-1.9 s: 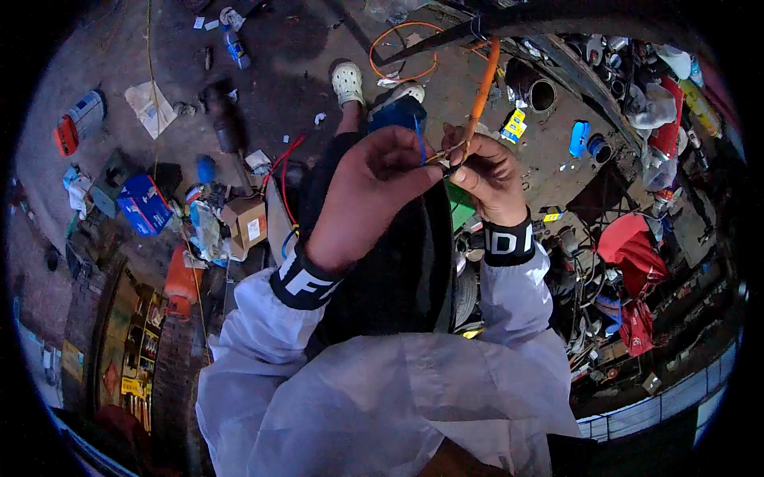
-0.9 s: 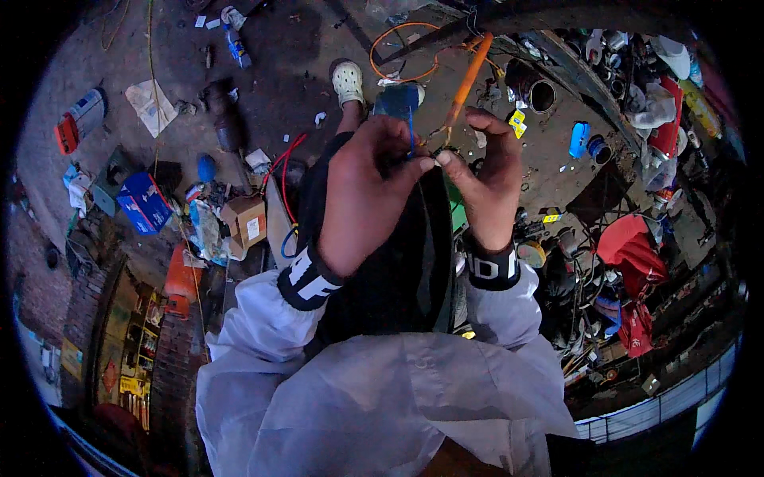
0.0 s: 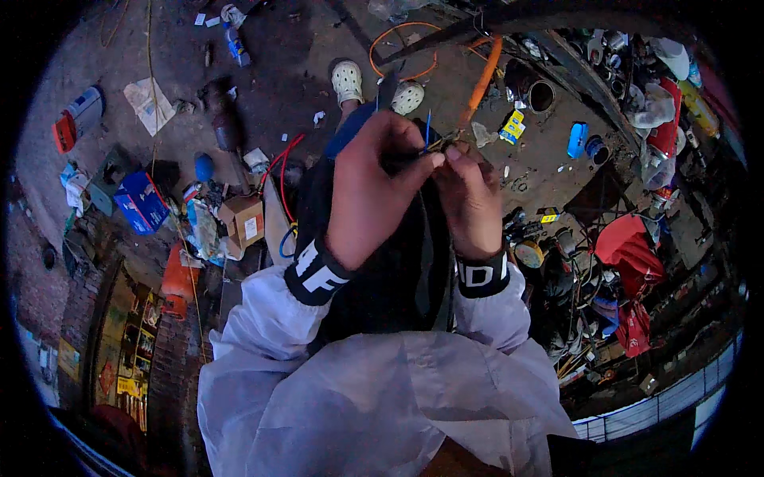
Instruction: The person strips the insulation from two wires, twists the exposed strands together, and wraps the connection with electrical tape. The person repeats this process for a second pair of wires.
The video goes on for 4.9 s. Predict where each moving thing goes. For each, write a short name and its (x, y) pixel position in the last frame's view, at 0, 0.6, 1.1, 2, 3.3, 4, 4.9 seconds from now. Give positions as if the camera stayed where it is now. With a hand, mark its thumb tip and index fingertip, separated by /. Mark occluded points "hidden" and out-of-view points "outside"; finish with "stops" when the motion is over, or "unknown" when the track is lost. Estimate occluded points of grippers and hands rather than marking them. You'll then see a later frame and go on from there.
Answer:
blue LED lamp: (362, 116) (409, 91) (380, 97) (361, 120) (363, 120) (392, 100) (397, 93)
strip of black electrical tape: (443, 148) (470, 154) (469, 177) (464, 173) (452, 151) (469, 168) (459, 164)
left hand: (431, 160)/(413, 143) (444, 154)/(430, 121) (449, 160)/(436, 128) (438, 174)/(428, 136) (437, 168)/(422, 142) (443, 165)/(433, 133) (445, 168)/(427, 144)
right hand: (455, 152)/(442, 148) (528, 153)/(465, 130) (527, 142)/(469, 142) (468, 182)/(467, 174) (459, 158)/(454, 152) (529, 150)/(459, 141) (468, 167)/(463, 164)

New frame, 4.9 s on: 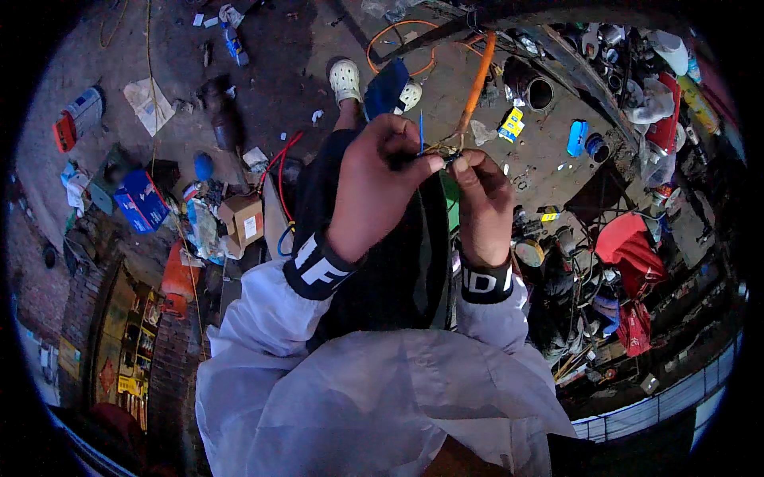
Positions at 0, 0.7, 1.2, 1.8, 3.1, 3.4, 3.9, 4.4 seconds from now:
blue LED lamp: (387, 89) (359, 114) (380, 103) (339, 112) (329, 106) (378, 88) (396, 89) (404, 87)
orange cable with wire ends: (479, 83) (479, 81) (482, 84) (480, 84) (473, 85) (476, 82) (496, 83) (499, 74)
strip of black electrical tape: (451, 160) (453, 144) (454, 160) (438, 148) (441, 148) (436, 145) (465, 167) (471, 162)
left hand: (437, 164)/(418, 140) (438, 162)/(421, 139) (440, 168)/(421, 140) (429, 161)/(413, 133) (419, 155)/(398, 123) (424, 158)/(404, 129) (436, 174)/(439, 149) (444, 172)/(449, 132)
right hand: (460, 163)/(455, 159) (469, 146)/(474, 139) (475, 159)/(453, 147) (444, 152)/(445, 153) (455, 150)/(457, 147) (454, 146)/(438, 139) (500, 159)/(471, 152) (499, 158)/(476, 159)

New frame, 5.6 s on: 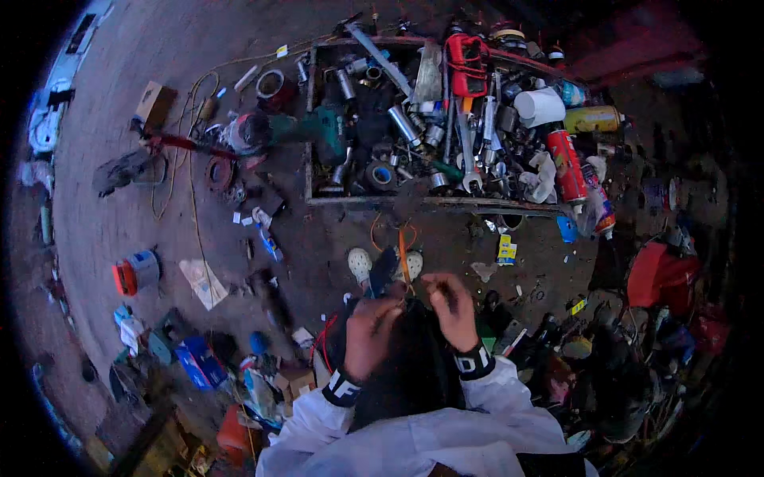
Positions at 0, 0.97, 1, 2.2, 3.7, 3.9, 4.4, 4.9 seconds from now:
blue LED lamp: (382, 270) (381, 254) (382, 254) (436, 219) stops
orange cable with wire ends: (403, 256) (416, 243) (416, 243) (446, 216) stops
roll of black electrical tape: (381, 175) (391, 178) (390, 177) (498, 236) (432, 298) (433, 303) (426, 315) (402, 302)
left hand: (398, 313)/(397, 303) (426, 268)/(428, 261) (427, 267)/(429, 259) (417, 251)/(414, 238) (432, 317)/(431, 303) (430, 317)/(428, 303) (422, 335)/(418, 319) (410, 316)/(400, 306)
right hand: (431, 291)/(429, 281) (393, 190)/(398, 176) (391, 189)/(397, 173) (531, 238)/(499, 229) (454, 292)/(454, 291) (452, 290)/(455, 292) (459, 299)/(449, 307) (450, 302)/(456, 299)

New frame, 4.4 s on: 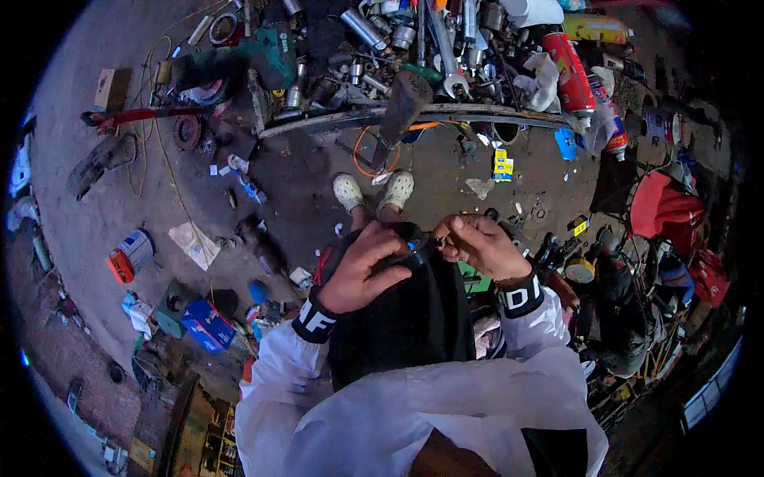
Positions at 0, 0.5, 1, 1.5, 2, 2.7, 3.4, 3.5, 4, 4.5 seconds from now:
roll of black electrical tape: (412, 249) (383, 236) (364, 242) (360, 243) (362, 263) (355, 264) (240, 336) (280, 235) (312, 95) (312, 95)
strip of black electrical tape: (433, 243) (417, 234) (404, 238) (400, 240) (385, 275) (376, 282) (446, 235) (462, 224) (474, 202) (496, 209)
left hand: (408, 276)/(402, 256) (392, 254)/(380, 241) (372, 246)/(362, 235) (372, 266)/(368, 260) (371, 286)/(367, 282) (377, 295)/(360, 282) (271, 332)/(262, 323) (299, 228)/(284, 223) (413, 205)/(407, 184) (435, 159)/(433, 154)
right hand: (450, 229)/(438, 238) (439, 232)/(446, 228) (435, 229)/(443, 225) (431, 230)/(440, 204) (387, 285)/(373, 265) (384, 291)/(386, 283) (528, 299)/(523, 306) (473, 255)/(470, 254) (473, 211)/(469, 202) (492, 225)/(489, 218)

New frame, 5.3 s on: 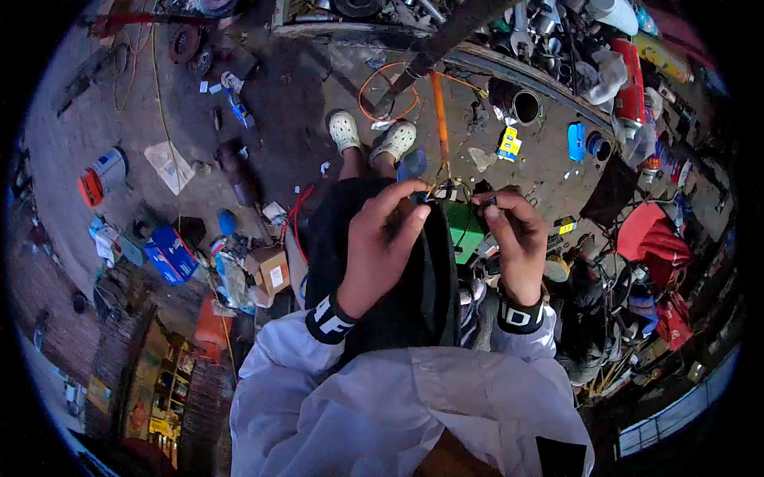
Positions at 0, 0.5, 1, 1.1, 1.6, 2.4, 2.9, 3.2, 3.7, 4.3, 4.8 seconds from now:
blue LED lamp: (412, 165) (300, 213) (300, 183) (301, 181) (302, 180) (294, 182) (286, 162) (289, 175) (302, 196) (304, 167) (297, 150)
orange cable with wire ends: (441, 119) (380, 123) (367, 120) (368, 120) (371, 119) (369, 113) (369, 119) (370, 123) (365, 127) (373, 114) (357, 102)
strip of black electrical tape: (481, 203) (436, 187) (422, 183) (423, 184) (406, 198) (432, 183) (426, 208) (412, 205) (399, 210) (407, 189) (400, 180)
left hand: (423, 216)/(420, 190) (399, 206)/(395, 189) (390, 207)/(388, 188) (391, 208)/(390, 191) (399, 211)/(390, 188) (397, 215)/(401, 166) (408, 230)/(412, 196) (411, 237)/(409, 224) (399, 234)/(397, 193) (383, 210)/(386, 177) (366, 210)/(378, 167)
right hand: (489, 209)/(481, 203) (459, 194)/(454, 183) (439, 195)/(430, 165) (435, 201)/(429, 152) (422, 203)/(446, 120) (466, 201)/(452, 145) (450, 226)/(445, 183) (444, 211)/(471, 158) (478, 165)/(484, 129) (406, 191)/(424, 134) (390, 179)/(412, 123)

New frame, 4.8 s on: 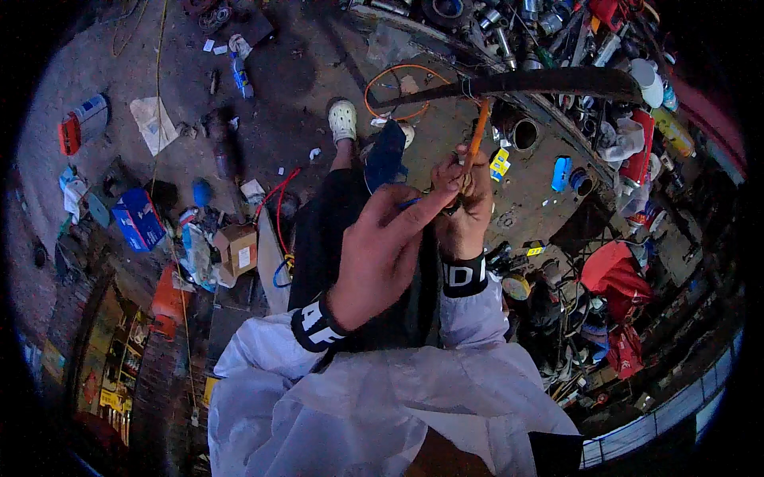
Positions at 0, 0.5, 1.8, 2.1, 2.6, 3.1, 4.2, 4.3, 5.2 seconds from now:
blue LED lamp: (386, 156) (374, 152) (376, 153) (368, 146) (386, 146) (379, 137) (404, 159) (407, 159) (361, 146)
orange cable with wire ends: (477, 135) (468, 128) (469, 124) (467, 124) (470, 125) (471, 129) (457, 134) (454, 130) (453, 127)
strip of black electrical tape: (451, 203) (430, 191) (433, 191) (430, 192) (448, 182) (437, 199) (426, 207) (430, 205) (425, 192)
left hand: (411, 225)/(443, 189) (398, 215)/(422, 177) (409, 213)/(424, 176) (401, 215)/(419, 179) (411, 226)/(432, 180) (415, 214)/(416, 187) (415, 194)/(422, 202) (415, 193)/(421, 199) (407, 194)/(405, 189)
right hand: (439, 198)/(463, 146) (425, 189)/(451, 137) (430, 195)/(431, 145) (424, 194)/(432, 164) (432, 197)/(436, 167) (433, 199)/(439, 173) (423, 205)/(425, 186) (423, 206)/(424, 187) (410, 197)/(424, 179)

